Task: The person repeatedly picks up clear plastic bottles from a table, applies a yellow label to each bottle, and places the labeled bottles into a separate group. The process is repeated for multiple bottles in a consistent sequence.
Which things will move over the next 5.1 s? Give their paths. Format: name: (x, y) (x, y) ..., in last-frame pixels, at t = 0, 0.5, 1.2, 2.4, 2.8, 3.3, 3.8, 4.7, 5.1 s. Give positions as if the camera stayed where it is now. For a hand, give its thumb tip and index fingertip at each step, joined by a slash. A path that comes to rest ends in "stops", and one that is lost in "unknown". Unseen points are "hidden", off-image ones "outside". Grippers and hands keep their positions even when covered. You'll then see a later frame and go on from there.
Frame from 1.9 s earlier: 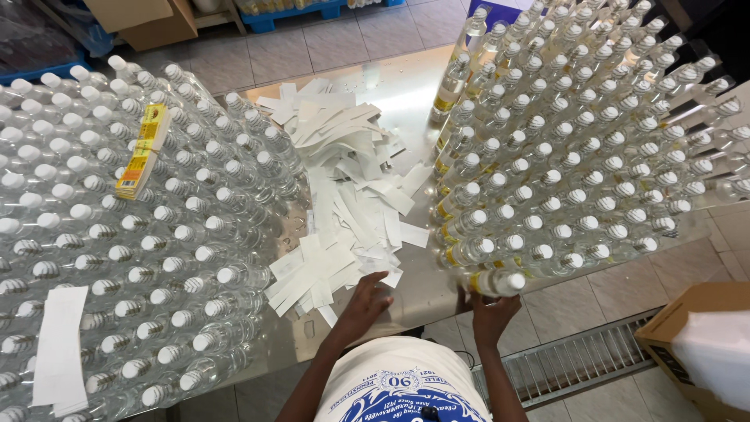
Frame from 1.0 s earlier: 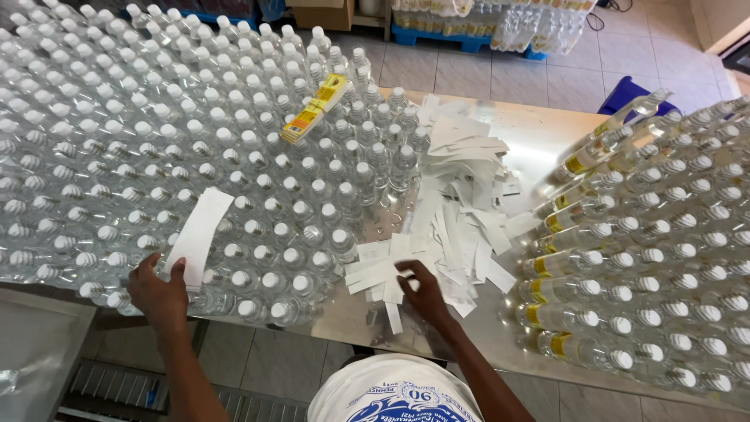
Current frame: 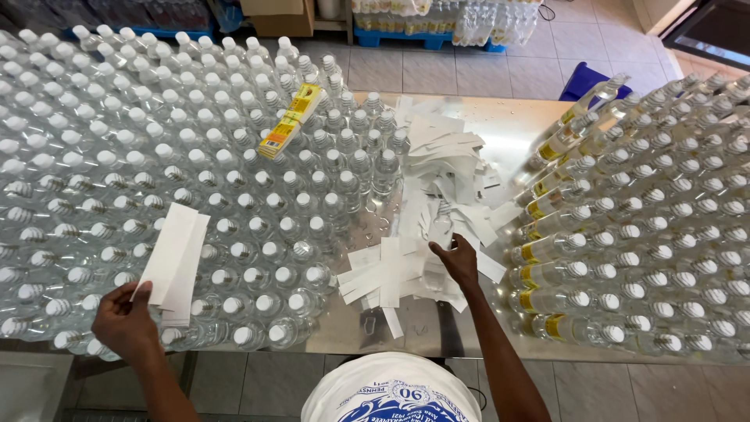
yellow label with white back: (169, 253) (180, 258) (360, 237) (470, 269) (458, 259) (500, 294) (496, 308) (487, 277) (487, 281)
left hand: (149, 284)/(136, 285) (164, 283)/(140, 282) (346, 254)/(336, 235) (459, 262)/(456, 251) (417, 257)/(404, 244) (500, 294)/(506, 272) (493, 289)/(494, 277) (423, 283)/(430, 284) (475, 275)/(468, 259)
right hand: (430, 243)/(452, 251) (425, 242)/(451, 236) (435, 263)/(430, 250) (475, 279)/(482, 255) (503, 280)/(510, 257) (502, 287)/(496, 283) (505, 286)/(496, 278) (540, 268)/(536, 261) (499, 269)/(497, 254)

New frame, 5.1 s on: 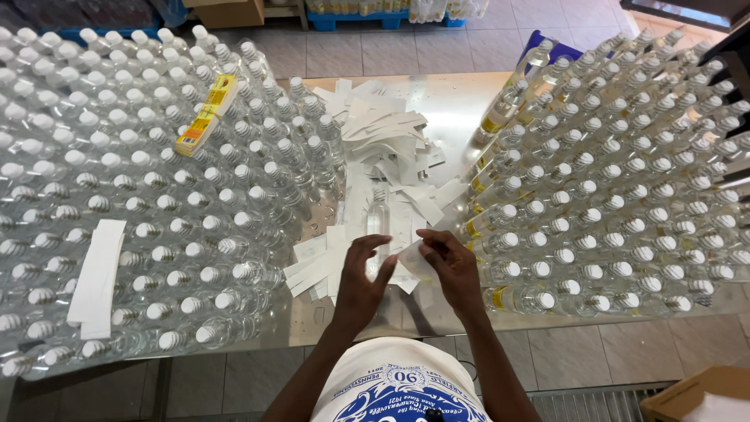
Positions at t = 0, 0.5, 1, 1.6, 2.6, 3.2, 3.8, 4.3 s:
yellow label with white back: (410, 260) (404, 271) (403, 251) (384, 258) (358, 262) (385, 255) (379, 250) (378, 251)
white backing paper strip: hidden (398, 262) (391, 250) (360, 278) hidden hidden hidden hidden
left hand: (394, 256)/(390, 240) (398, 255)/(402, 254) (371, 253)/(375, 248) (323, 305)/(333, 280) (315, 269)/(307, 256) (359, 255)/(346, 248) (350, 246)/(332, 238) (360, 250)/(333, 239)
right hand: (420, 247)/(420, 232) (408, 260)/(404, 250) (444, 242)/(439, 245) (398, 243)/(398, 251) (397, 236)/(381, 238) (406, 253)/(405, 256) (391, 250)/(398, 252) (390, 250)/(397, 252)

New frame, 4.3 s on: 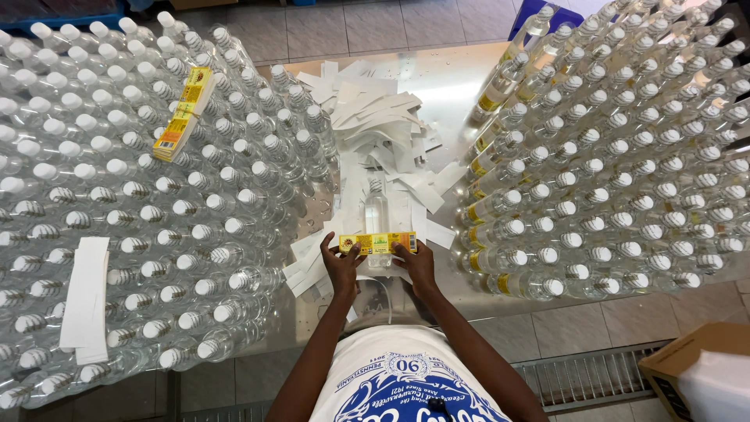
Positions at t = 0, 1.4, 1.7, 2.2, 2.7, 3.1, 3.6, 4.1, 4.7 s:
clear plastic bottle with white cap: (377, 223) (378, 214) (388, 199) (375, 214) (375, 243) (430, 276) (488, 299) (492, 286) (492, 286)
yellow label with white back: (377, 243) (381, 238) (390, 227) (401, 240) (398, 261) (437, 279) (471, 294) (477, 285) (477, 285)
left hand: (358, 243)/(330, 234) (365, 241)/(339, 235) (364, 234)/(339, 222) (415, 256)/(391, 222) (416, 271)/(384, 220) (429, 300)/(418, 261) (409, 307)/(412, 283) (221, 297)/(222, 289) (97, 311)/(67, 312)
right hand: (390, 241)/(397, 242) (380, 245)/(401, 236) (392, 240)/(410, 220) (389, 265)/(433, 212) (385, 277)/(403, 236) (419, 301)/(435, 263) (465, 304)/(507, 295) (418, 303)/(419, 299) (270, 297)/(255, 264)

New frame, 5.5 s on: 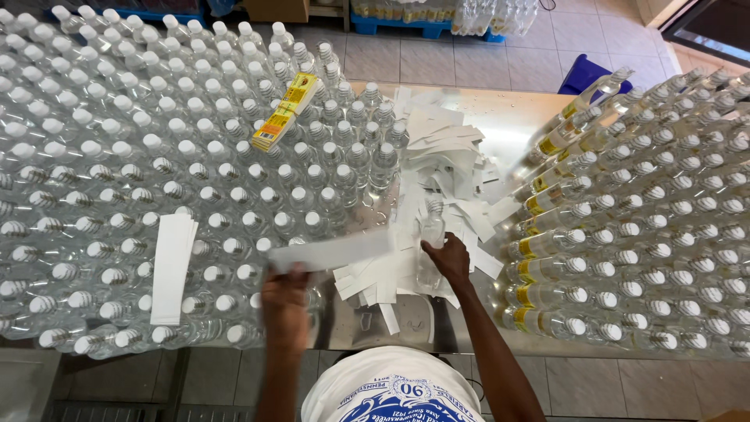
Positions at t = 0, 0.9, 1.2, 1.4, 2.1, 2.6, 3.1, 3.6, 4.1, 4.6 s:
clear plastic bottle with white cap: (431, 244) (479, 239) stops
yellow label with white back: (332, 252) (433, 272) (446, 301) (443, 292) (444, 275) (455, 283) (459, 298) (457, 295) (460, 290) (463, 285)
left hand: (302, 276)/(284, 261) (424, 267)/(424, 261) (424, 265)/(426, 259) (444, 275)/(433, 254) (446, 274)/(438, 263) (445, 276)/(440, 263) (453, 278)/(453, 269) (451, 282)/(451, 276) (462, 278)/(457, 274) (464, 279)/(460, 276)
right hand: (422, 242)/(449, 233) (432, 278)/(434, 256) (444, 281)/(447, 258) (458, 271)/(467, 244) (438, 284)/(445, 258) (447, 285)/(457, 260) (466, 276)/(461, 267) (468, 276)/(462, 267) (468, 276)/(468, 269) (473, 274)/(473, 272)

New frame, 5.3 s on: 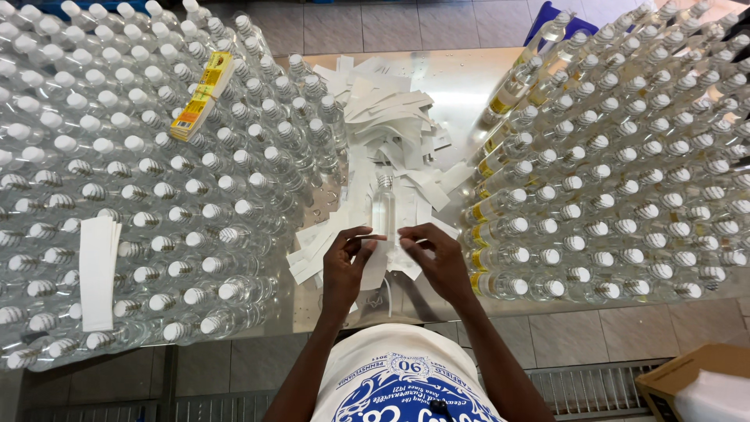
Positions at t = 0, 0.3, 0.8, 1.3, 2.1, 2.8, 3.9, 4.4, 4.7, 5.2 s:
yellow label with white back: (374, 260) (374, 275) (419, 241) (396, 252) (428, 217) (404, 227) (339, 270) (366, 234) (387, 235) (385, 234)
white backing paper strip: hidden hidden (388, 247) (368, 242) (336, 244) hidden hidden hidden hidden hidden
left hand: (375, 243)/(372, 230) (380, 241)/(369, 221) (396, 257)/(388, 231) (350, 242)/(354, 243) (326, 248)/(309, 235) (396, 237)/(390, 225) (332, 249)/(323, 244) (368, 240)/(368, 231) (376, 238)/(370, 235) (378, 234)/(371, 237)
right hand: (400, 240)/(400, 234) (394, 248)/(394, 248) (398, 248)/(394, 247) (412, 243)/(407, 243) (465, 218)/(457, 216) (426, 233)/(421, 229) (399, 282)/(419, 282) (402, 244)/(412, 241) (403, 234)/(405, 236) (392, 236)/(401, 236)

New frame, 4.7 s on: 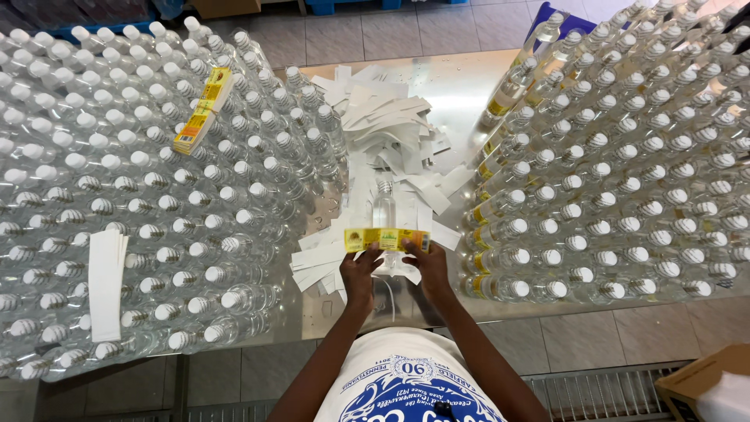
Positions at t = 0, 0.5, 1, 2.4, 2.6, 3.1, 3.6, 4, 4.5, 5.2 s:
clear plastic bottle with white cap: (384, 219) (384, 219) (384, 219) (385, 218) (383, 203) (361, 219) (398, 258) (445, 286) (466, 271) (455, 273)
yellow label with white back: (387, 240) (385, 239) (383, 242) (379, 241) (387, 235) (391, 242) (416, 269) (432, 287) (450, 271) (440, 276)
left hand: (376, 243)/(370, 241) (378, 239)/(372, 242) (376, 242)/(370, 246) (377, 243)/(373, 244) (371, 244)/(360, 239) (396, 259)/(383, 235) (419, 277)/(402, 235) (439, 307)/(443, 270) (353, 292)/(358, 279) (113, 315)/(81, 316)
right hand: (402, 239)/(404, 241) (393, 241)/(402, 241) (389, 244)/(400, 244) (381, 247)/(410, 242) (385, 248)/(411, 229) (382, 268)/(416, 220) (393, 277)/(412, 247) (431, 301)/(464, 277) (455, 290)/(474, 284) (279, 253)/(277, 227)

